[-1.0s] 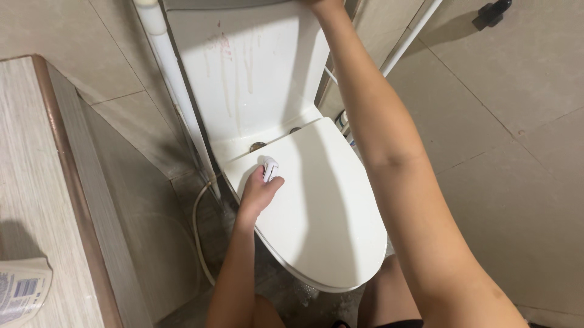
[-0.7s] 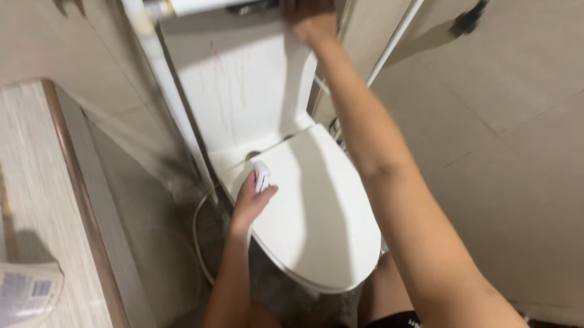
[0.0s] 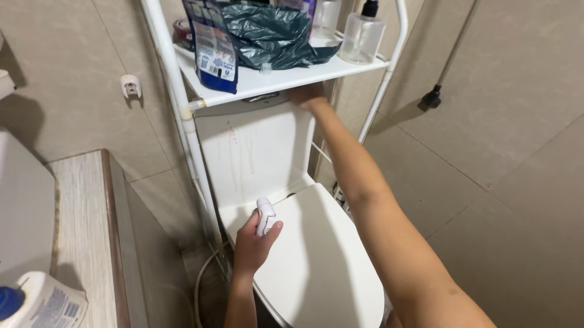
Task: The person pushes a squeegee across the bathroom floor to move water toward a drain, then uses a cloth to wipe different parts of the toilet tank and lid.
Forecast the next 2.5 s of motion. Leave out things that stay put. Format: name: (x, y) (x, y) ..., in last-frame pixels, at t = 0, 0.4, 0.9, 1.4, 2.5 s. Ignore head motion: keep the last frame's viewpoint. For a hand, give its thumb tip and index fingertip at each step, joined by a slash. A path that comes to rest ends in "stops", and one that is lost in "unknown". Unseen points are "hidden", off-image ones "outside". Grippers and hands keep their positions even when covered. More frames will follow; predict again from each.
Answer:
white handheld bidet sprayer: (265, 215) (269, 214) (273, 220) (267, 218) outside
red cleaning cloth: hidden hidden (253, 103) (283, 119) (306, 218)
left hand: (282, 225)/(275, 224) (283, 219)/(277, 223) (288, 227)/(275, 234) (283, 227)/(274, 230) outside
right hand: (286, 82)/(286, 79) (282, 82)/(280, 72) (238, 131)/(242, 111) (260, 130)/(287, 117) (270, 276)/(265, 290)

